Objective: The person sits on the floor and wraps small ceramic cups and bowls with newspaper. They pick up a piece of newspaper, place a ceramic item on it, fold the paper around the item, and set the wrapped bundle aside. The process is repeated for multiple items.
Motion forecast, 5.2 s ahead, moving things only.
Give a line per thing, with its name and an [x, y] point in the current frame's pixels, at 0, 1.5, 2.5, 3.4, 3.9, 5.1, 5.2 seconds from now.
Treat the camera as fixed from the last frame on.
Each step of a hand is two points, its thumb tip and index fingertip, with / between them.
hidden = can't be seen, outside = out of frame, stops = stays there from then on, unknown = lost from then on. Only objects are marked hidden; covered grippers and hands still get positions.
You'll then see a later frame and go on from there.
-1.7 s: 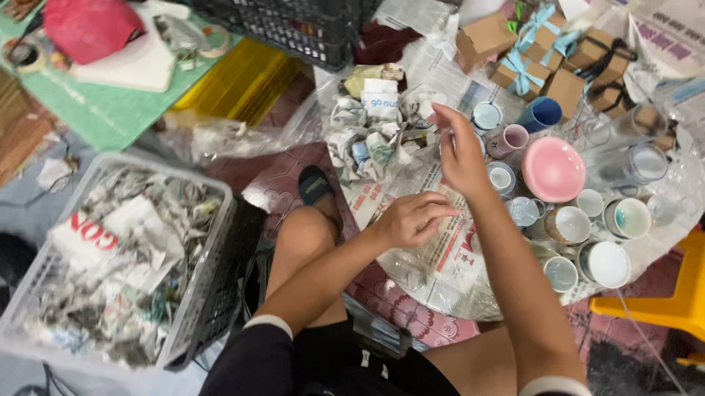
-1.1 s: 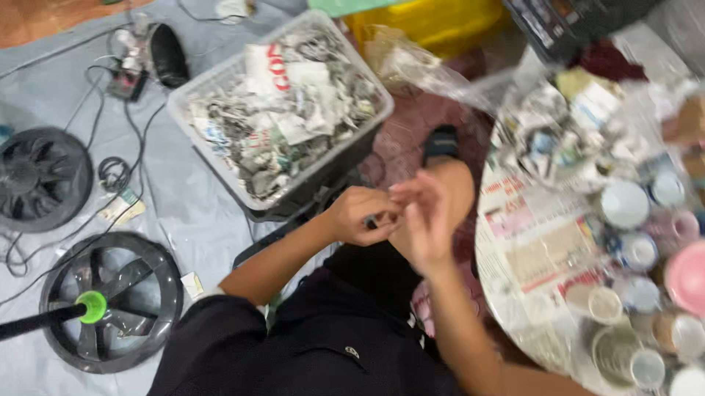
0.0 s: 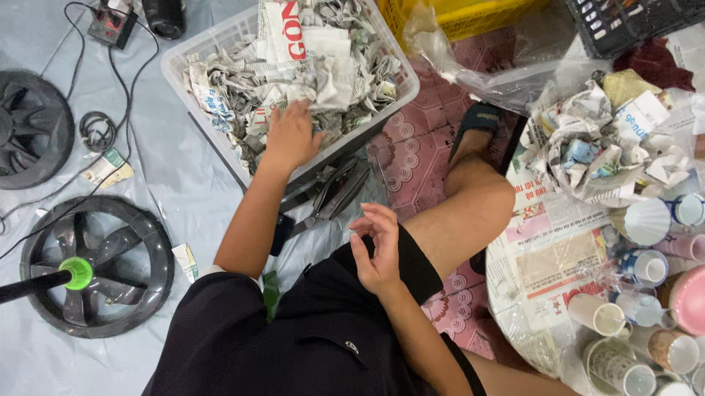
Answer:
newspaper sheet with blue 'tạo' lettering: [289, 97] [485, 270] [509, 265] [512, 263] [536, 277] [524, 265] [539, 285]
left hand: [322, 135]/[307, 116] [477, 256]/[478, 251] [489, 252]/[486, 254] [482, 235]/[484, 239] [502, 233]/[511, 238] [536, 274]/[551, 249] [539, 284]/[581, 247]
right hand: [354, 237]/[368, 214] [507, 295]/[507, 300] [532, 297]/[530, 296] [525, 304]/[523, 302] [565, 326]/[568, 306] [543, 311]/[547, 289] [541, 317]/[543, 294]

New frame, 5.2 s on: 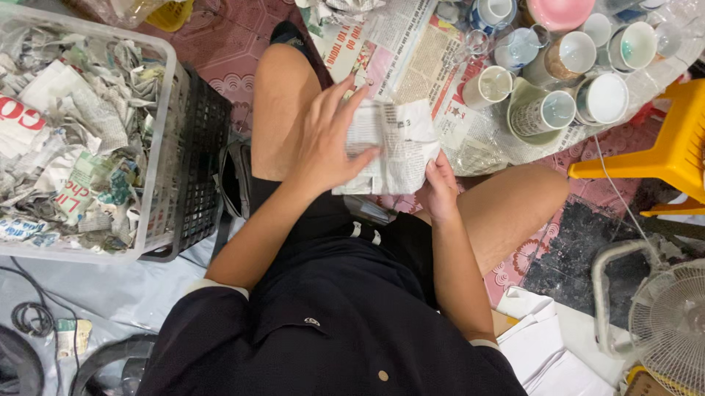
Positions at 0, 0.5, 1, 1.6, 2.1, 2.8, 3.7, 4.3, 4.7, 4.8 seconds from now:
newspaper sheet with blue 'tạo' lettering: [391, 145] [382, 181] [390, 168] [401, 179] [402, 195] [328, 165] [325, 170] [327, 170] [372, 177] [389, 176]
left hand: [373, 149]/[358, 93] [388, 164]/[393, 143] [390, 153]/[398, 133] [388, 161]/[400, 150] [373, 176]/[389, 164] [268, 168]/[273, 165] [342, 183]/[338, 133] [345, 173]/[340, 124] [406, 138]/[402, 131] [415, 139]/[411, 132]
right hand: [430, 163]/[420, 142] [448, 184]/[413, 179] [407, 160]/[399, 165] [443, 183]/[406, 169] [428, 180]/[439, 167] [392, 163]/[404, 147] [377, 156]/[374, 152] [380, 161]/[380, 159] [426, 169]/[426, 163] [454, 160]/[452, 150]

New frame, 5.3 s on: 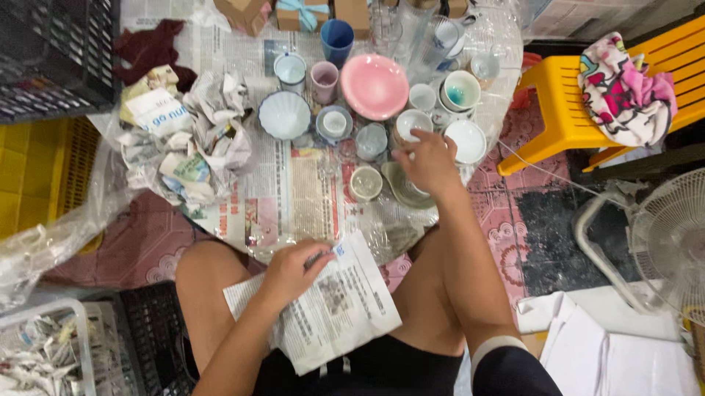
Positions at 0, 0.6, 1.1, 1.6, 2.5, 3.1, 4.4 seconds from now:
newspaper sheet with blue 'tạo' lettering: [325, 303] [314, 302] [212, 372] outside [246, 348] stops
small brown and white ceramic cup: [413, 124] [418, 126] [367, 180] [292, 258] [219, 387] [205, 379] [204, 374]
left hand: [332, 258]/[330, 250] [336, 260]/[333, 253] [279, 316]/[277, 306] outside [260, 290]/[259, 282] [242, 292]/[239, 284] [179, 361]/[193, 361]
right hand: [398, 155]/[402, 153] [400, 152]/[405, 152] [404, 146]/[396, 139] [306, 284]/[288, 279] [269, 387]/[236, 393] [257, 383]/[219, 391] [258, 375]/[221, 387]

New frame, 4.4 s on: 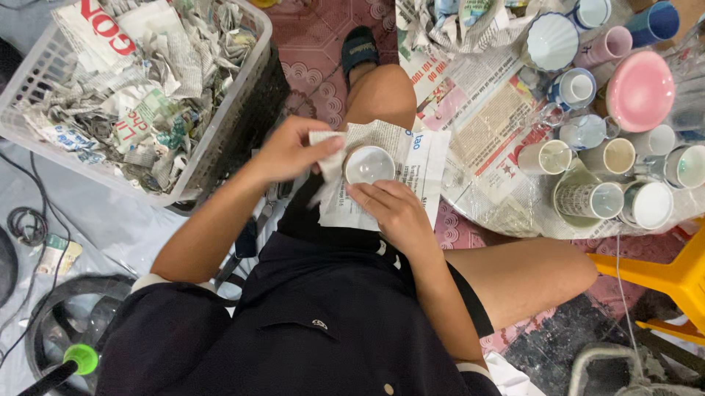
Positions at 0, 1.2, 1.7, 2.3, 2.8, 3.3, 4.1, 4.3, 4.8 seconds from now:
newspaper sheet with blue 'tạo' lettering: [386, 181] [370, 176] [364, 190] [365, 178] [362, 186] [371, 178] [367, 166] [364, 170] [362, 175]
left hand: [341, 143]/[338, 154] [369, 196]/[366, 183] [372, 161]/[381, 147] [366, 158]/[377, 139] [359, 163]/[369, 147] [362, 165]/[373, 154] [352, 209]/[358, 195] [348, 206]/[352, 196] [350, 210]/[357, 200]
right hand: [375, 208]/[352, 189] [379, 181]/[380, 158] [364, 193]/[374, 173] [365, 190]/[374, 173] [359, 216]/[359, 190] [363, 199]/[364, 197] [368, 204]/[364, 189] [376, 224]/[367, 190] [380, 204]/[372, 184]

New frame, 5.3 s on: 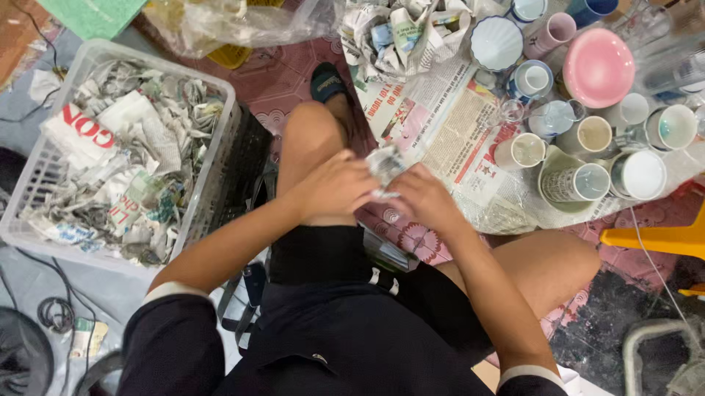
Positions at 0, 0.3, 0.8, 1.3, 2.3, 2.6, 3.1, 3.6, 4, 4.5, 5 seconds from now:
newspaper sheet with blue 'tạo' lettering: [384, 173] [424, 128] [412, 135] [419, 129] [418, 101] stops
newspaper sheet with red 'GÒN' lettering: [80, 134] [80, 134] [80, 134] [80, 134] [80, 134] [119, 150] [91, 161] [332, 182] [443, 194] [450, 193] [446, 203]
left hand: [374, 200]/[376, 189] [417, 139]/[422, 128] [408, 131]/[417, 110] [378, 162]/[381, 124] [114, 155]/[81, 145] [139, 160]/[126, 159] [90, 181]/[74, 179] [311, 196]/[296, 194] [461, 219]/[441, 203] [454, 208]/[455, 196] [449, 187]/[448, 172]
right hand: [387, 199]/[389, 189] [419, 144]/[428, 136] [413, 134]/[417, 120] [396, 133]/[397, 109] [254, 253]/[241, 236] [255, 250]/[243, 232] [259, 258]/[248, 240] [335, 230]/[359, 187] [421, 228]/[441, 184] [441, 215]/[455, 179] [454, 218]/[453, 215]

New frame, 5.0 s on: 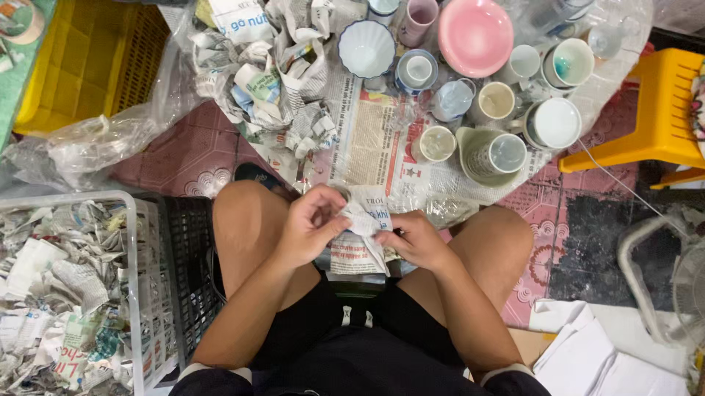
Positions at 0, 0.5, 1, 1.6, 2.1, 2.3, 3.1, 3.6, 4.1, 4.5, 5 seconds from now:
newspaper sheet with red 'GÒN' lettering: [360, 229] [364, 201] [375, 187] [335, 179] [276, 298] [304, 309] [248, 244] [282, 239] [323, 199] [364, 238] [395, 259]
left hand: [350, 219]/[342, 204] [315, 208]/[307, 193] [321, 194]/[292, 175] [308, 214]/[307, 201] [254, 326]/[282, 275] [264, 317]/[286, 279] [288, 280]/[275, 248] [323, 260]/[320, 219] [307, 211]/[298, 183] [341, 208]/[339, 193] [368, 210]/[368, 201]
right hand: [376, 238]/[377, 231] [416, 194]/[409, 195] [434, 184]/[431, 182] [419, 181]/[413, 175] [322, 246]/[310, 213] [317, 253]/[311, 215] [324, 233]/[325, 232] [326, 238]/[323, 225] [382, 224]/[380, 215] [488, 158]/[495, 138] [510, 112]/[581, 72]

